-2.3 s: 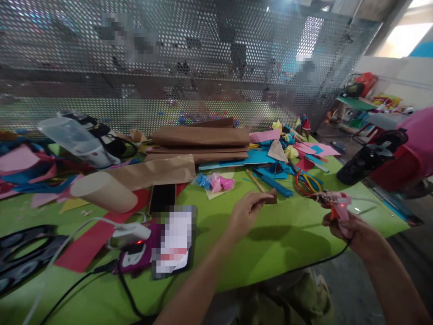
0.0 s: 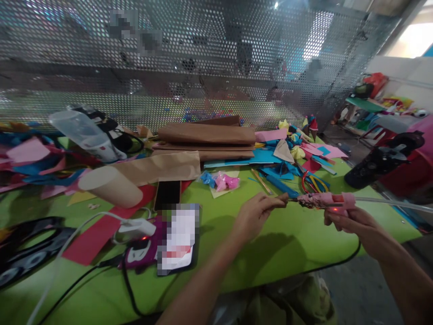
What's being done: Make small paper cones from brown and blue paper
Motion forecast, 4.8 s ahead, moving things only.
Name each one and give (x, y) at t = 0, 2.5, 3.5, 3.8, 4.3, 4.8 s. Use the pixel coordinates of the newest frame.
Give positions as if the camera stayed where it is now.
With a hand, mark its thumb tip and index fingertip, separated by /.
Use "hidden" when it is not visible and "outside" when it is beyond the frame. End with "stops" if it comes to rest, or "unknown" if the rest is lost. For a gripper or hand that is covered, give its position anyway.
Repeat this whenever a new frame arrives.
pink hot glue gun: (333, 202) (356, 195) (352, 195) stops
small brown paper cone: (280, 200) (273, 198) (270, 190) (272, 191) stops
left hand: (274, 206)/(284, 205) (270, 201)/(271, 189) (266, 196)/(266, 183) (268, 198)/(268, 185) (268, 200)/(269, 185) (269, 199)/(270, 188)
right hand: (328, 214)/(325, 220) (350, 193)/(355, 204) (276, 191)/(278, 189) (278, 191)/(281, 191) (278, 192)/(278, 190) (277, 193)/(281, 193)

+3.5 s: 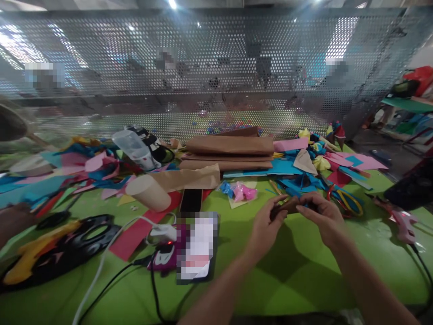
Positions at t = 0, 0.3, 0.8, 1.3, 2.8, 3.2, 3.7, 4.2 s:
left hand: (285, 212)/(286, 197) (288, 214)/(288, 200) (288, 216)/(289, 200) (289, 215)/(290, 203) (287, 212)/(291, 209) (287, 212)/(290, 212) (278, 207)/(279, 217) (276, 208)/(279, 214)

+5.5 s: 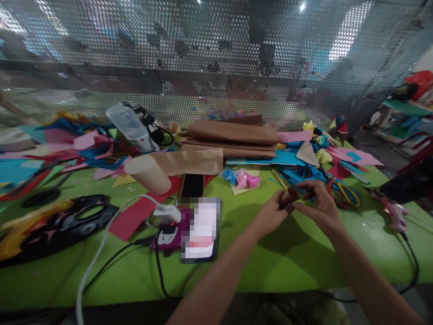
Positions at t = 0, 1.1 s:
small brown paper cone: (290, 196) (268, 191)
left hand: (294, 207)/(294, 198) (269, 201)/(263, 198)

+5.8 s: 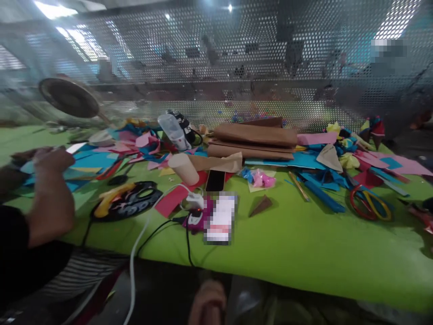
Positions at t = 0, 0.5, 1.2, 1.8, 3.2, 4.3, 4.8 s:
small brown paper cone: (261, 206) (261, 206) (261, 206) (261, 206) (242, 196) stops
small blue paper piece: hidden hidden hidden hidden hidden (318, 176) (344, 178)
left hand: (228, 303)/(235, 306) (294, 256)/(295, 254) (287, 260)/(288, 249) (282, 261)/(288, 254) (285, 250)/(286, 244) (278, 244)/(284, 245) (274, 234)/(279, 221)

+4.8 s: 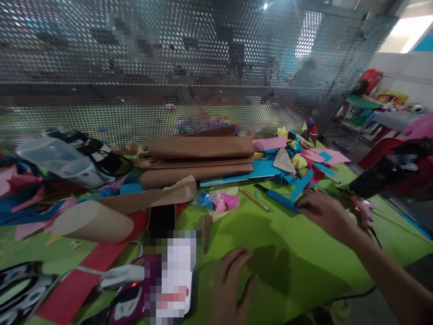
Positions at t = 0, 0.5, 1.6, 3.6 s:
small blue paper piece: (301, 187) (265, 247) (274, 248) (271, 249)
left hand: (248, 274)/(251, 255) (275, 286)/(276, 262) (277, 270)/(279, 266) (276, 289)/(282, 266)
right hand: (300, 208)/(297, 208) (284, 260)/(275, 252) (271, 167)/(267, 163) unknown

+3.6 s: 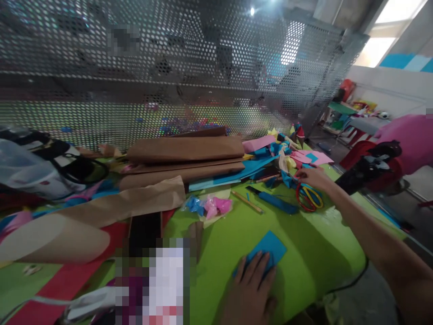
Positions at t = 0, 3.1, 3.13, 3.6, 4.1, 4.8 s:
long blue paper sheet: (249, 169) (246, 173) (245, 172) (246, 162) (240, 161) (231, 160)
left hand: (272, 292)/(276, 268) (273, 272)/(275, 270) (273, 272)/(275, 270) (274, 289)/(274, 269) (278, 298)/(276, 269) (275, 295)/(275, 273)

